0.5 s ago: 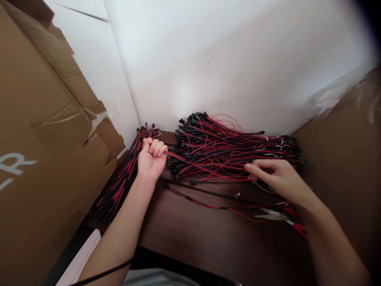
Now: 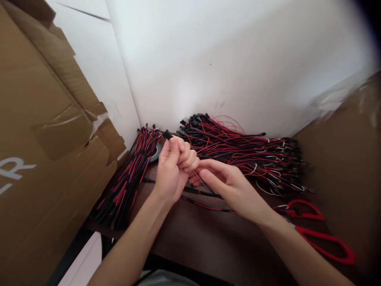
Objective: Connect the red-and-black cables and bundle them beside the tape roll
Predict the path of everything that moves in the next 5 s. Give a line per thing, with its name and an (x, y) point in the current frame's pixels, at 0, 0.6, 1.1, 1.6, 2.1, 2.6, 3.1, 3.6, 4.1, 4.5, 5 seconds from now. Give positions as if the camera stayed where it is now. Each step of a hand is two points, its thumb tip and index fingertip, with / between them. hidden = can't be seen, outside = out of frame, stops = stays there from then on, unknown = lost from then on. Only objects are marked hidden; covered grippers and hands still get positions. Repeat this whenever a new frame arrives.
red-and-black cable with connector: (204, 183) (188, 165) (188, 185) (192, 198) (194, 198) (193, 192) (191, 196) stops
left hand: (174, 134)/(183, 153) (192, 163)/(195, 164) (184, 186)/(190, 181) (185, 197)/(186, 195) (182, 195)/(183, 195) (173, 186)/(177, 182) (167, 189)/(172, 189) (168, 189)/(173, 187) (169, 189)/(172, 187) (167, 189)/(170, 186) (165, 191)/(168, 189)
right hand: (201, 170)/(193, 169) (188, 173)/(189, 175) (188, 187)/(190, 195) (196, 198)/(201, 209) (201, 199)/(203, 206) (202, 193)/(204, 201) (201, 197)/(203, 205) (203, 203)/(204, 210) (202, 197)/(207, 207) (202, 200)/(201, 204) (201, 201)/(200, 204)

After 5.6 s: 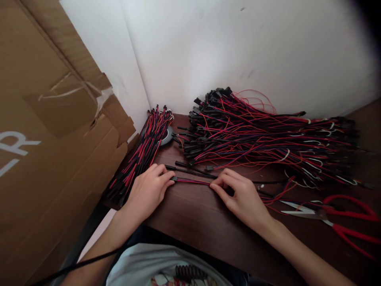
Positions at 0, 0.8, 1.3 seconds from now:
left hand: (173, 179)/(174, 178) (196, 180)/(201, 176) (197, 179)/(200, 182)
right hand: (214, 182)/(216, 190) (212, 182)/(216, 191) (212, 183)/(210, 185)

